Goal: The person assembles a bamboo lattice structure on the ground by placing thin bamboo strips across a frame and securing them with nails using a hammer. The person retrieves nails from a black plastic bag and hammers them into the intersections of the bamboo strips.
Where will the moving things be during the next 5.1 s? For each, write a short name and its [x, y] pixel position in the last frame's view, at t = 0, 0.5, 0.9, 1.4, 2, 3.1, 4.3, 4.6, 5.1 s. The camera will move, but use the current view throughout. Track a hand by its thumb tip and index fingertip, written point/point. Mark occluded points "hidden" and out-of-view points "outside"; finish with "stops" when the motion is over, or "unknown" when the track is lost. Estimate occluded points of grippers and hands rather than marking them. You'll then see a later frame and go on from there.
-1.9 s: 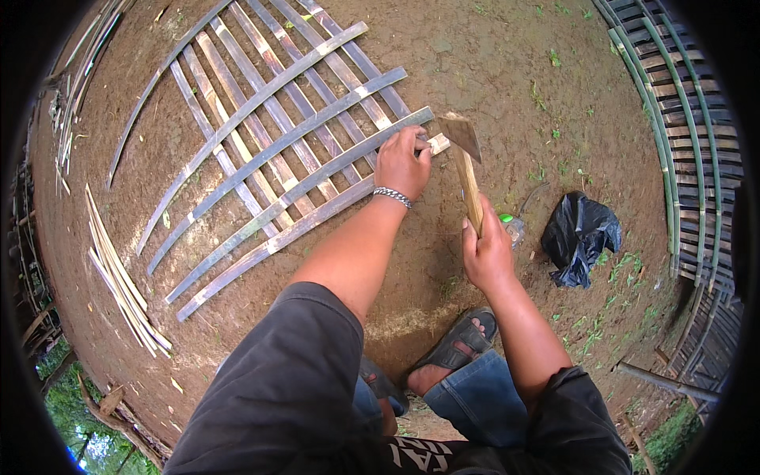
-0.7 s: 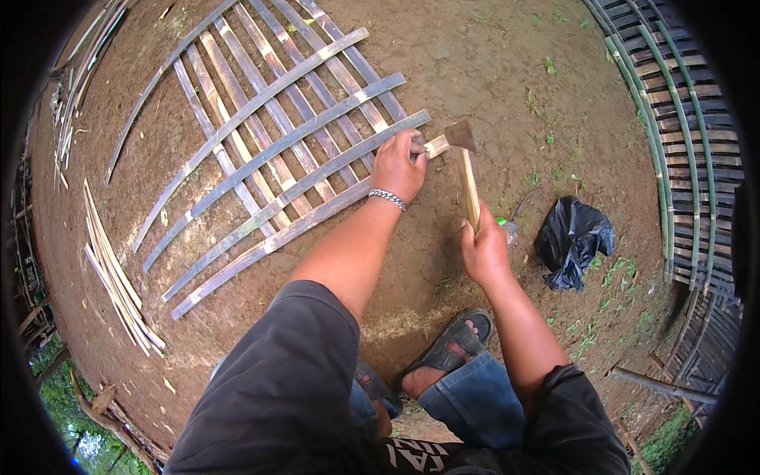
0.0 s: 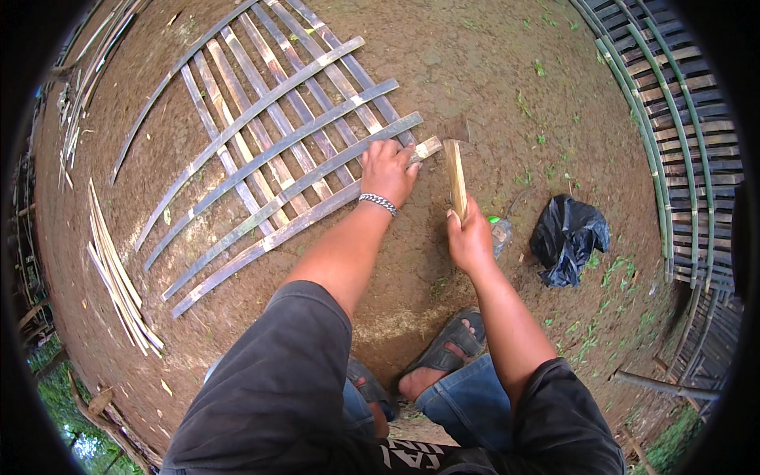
wooden-handled hatchet hammer: [456, 170] [448, 175] [448, 174] [447, 171] [436, 171] [432, 157] [440, 166] [437, 165] [450, 169]
right hand: [452, 214]/[459, 192] [446, 217]/[453, 195] [447, 216]/[455, 193] [455, 218]/[463, 195] [455, 220]/[461, 194] [462, 220]/[467, 185] [471, 221]/[475, 188] [467, 217]/[474, 185] [463, 210]/[466, 176]

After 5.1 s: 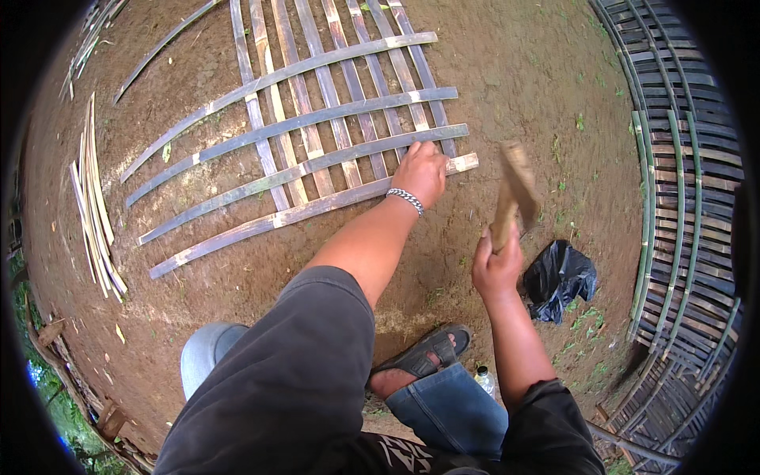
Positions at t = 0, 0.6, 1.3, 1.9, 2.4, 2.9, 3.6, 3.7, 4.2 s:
wooden-handled hatchet hammer: [511, 202] [512, 197] [480, 192] [522, 290] [502, 315] [507, 328] stops
left hand: [440, 164]/[446, 162] [438, 163]/[442, 162] [439, 165]/[442, 164] [436, 171]/[442, 157] [371, 198]/[369, 174] [355, 204]/[352, 181] [280, 230]/[263, 207] [280, 229]/[264, 210] [284, 224]/[274, 207]
right hand: [484, 232]/[497, 202] [479, 233]/[495, 206] [475, 238]/[488, 220] [514, 327]/[528, 306] [500, 344]/[516, 326] [474, 239]/[485, 211] [462, 174]/[462, 150] stops

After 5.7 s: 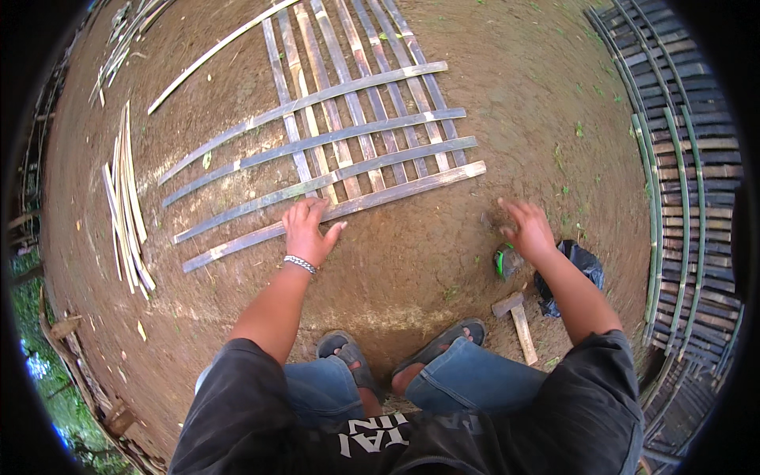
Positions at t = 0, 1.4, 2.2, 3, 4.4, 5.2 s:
grey-green bamboo strip: [323, 180] [323, 180] [331, 177] [336, 191] [338, 196] [344, 196]
left hand: [341, 226]/[326, 201] [354, 271]/[342, 250] [287, 207]/[284, 186] [289, 215]/[288, 201] [293, 218]/[290, 206] [408, 199]/[408, 164]
right hand: [508, 232]/[505, 201] [457, 235]/[460, 220] [478, 143]/[474, 135] [482, 156]/[476, 148] [481, 161]/[476, 149] [490, 164]/[487, 154]

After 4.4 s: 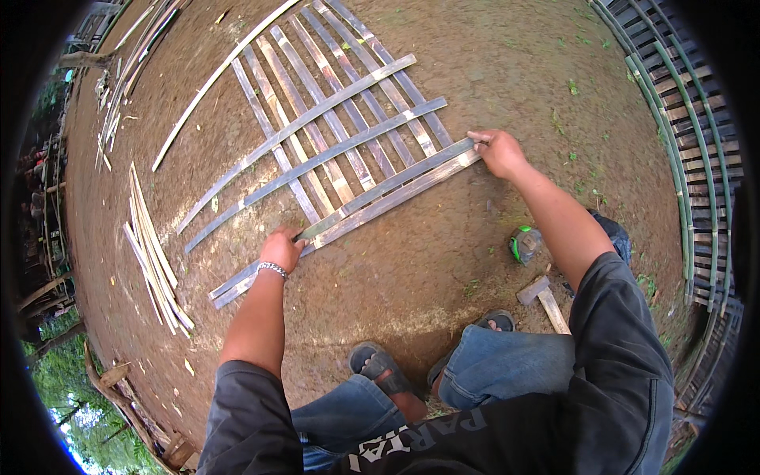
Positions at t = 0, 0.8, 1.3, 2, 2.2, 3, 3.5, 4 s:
grey-green bamboo strip: [343, 213] [348, 213] [364, 199] [353, 205] stops
small bunch of dark nails: hidden [492, 210] [487, 209] [480, 208] [477, 208] [483, 222] [506, 319] [510, 322]
left hand: [305, 243]/[300, 232] [408, 203]/[400, 169] [439, 198]/[421, 150] [478, 212]/[482, 202] [473, 209]/[477, 202] [486, 226]/[482, 220] [507, 326]/[505, 315] [514, 324]/[513, 317]
right hand: [476, 147]/[469, 135] [487, 148]/[482, 137] [566, 271]/[565, 261] [531, 332]/[532, 324] [533, 335]/[534, 327] [535, 337]/[536, 330] [519, 327]/[517, 318] [519, 321]/[514, 324]

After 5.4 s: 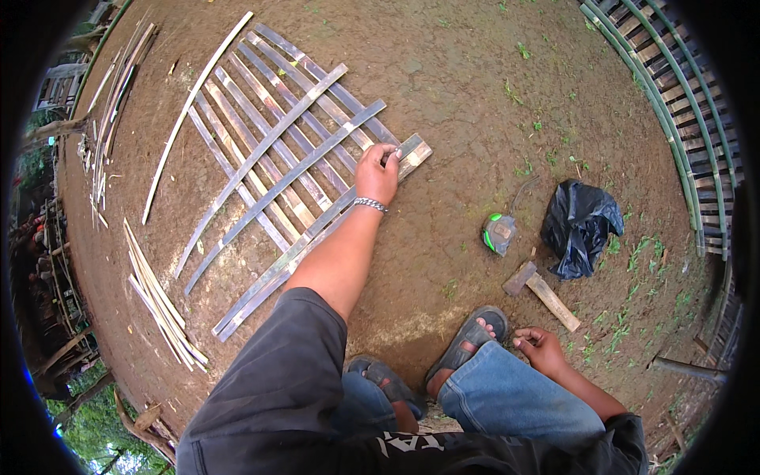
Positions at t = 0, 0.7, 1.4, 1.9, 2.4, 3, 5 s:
wooden-handled hatchet hammer: [540, 293] [540, 293] [538, 292] [538, 292] [484, 230] [434, 168] [435, 171]
small bunch of dark nails: [386, 158] [390, 159] [390, 161] [394, 160] [397, 159] stops
right hand: [515, 344]/[516, 336] [519, 335]/[521, 328] [552, 324]/[563, 303] [556, 327]/[566, 308] [499, 278]/[501, 249] [452, 220]/[456, 190] [452, 220]/[455, 189]

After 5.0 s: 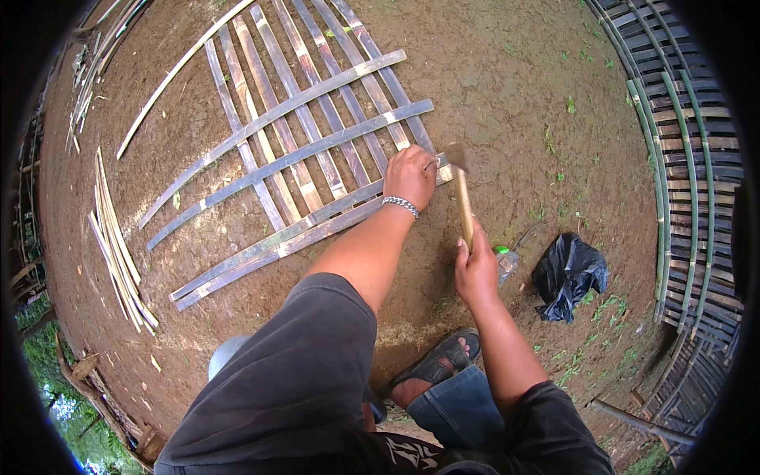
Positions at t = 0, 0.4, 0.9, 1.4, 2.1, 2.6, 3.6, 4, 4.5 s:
wooden-handled hatchet hammer: [461, 191] [466, 189] [456, 192] [470, 188] [477, 193] [490, 201] [470, 186] [469, 189] [459, 193]
left hand: [431, 165]/[431, 163] [434, 165]/[434, 163] [432, 166]/[431, 165] [413, 163]/[417, 152] [415, 160]/[421, 151] [441, 161]/[441, 150] [435, 162]/[434, 163] [434, 165]/[434, 163] [415, 160]/[418, 147]
right hand: [462, 242]/[475, 213] [463, 242]/[475, 214] [459, 245]/[470, 217] [464, 242]/[477, 215] [463, 243]/[481, 219] [471, 252]/[487, 232] [463, 238]/[478, 211] [461, 241]/[476, 215] [458, 246]/[471, 217]

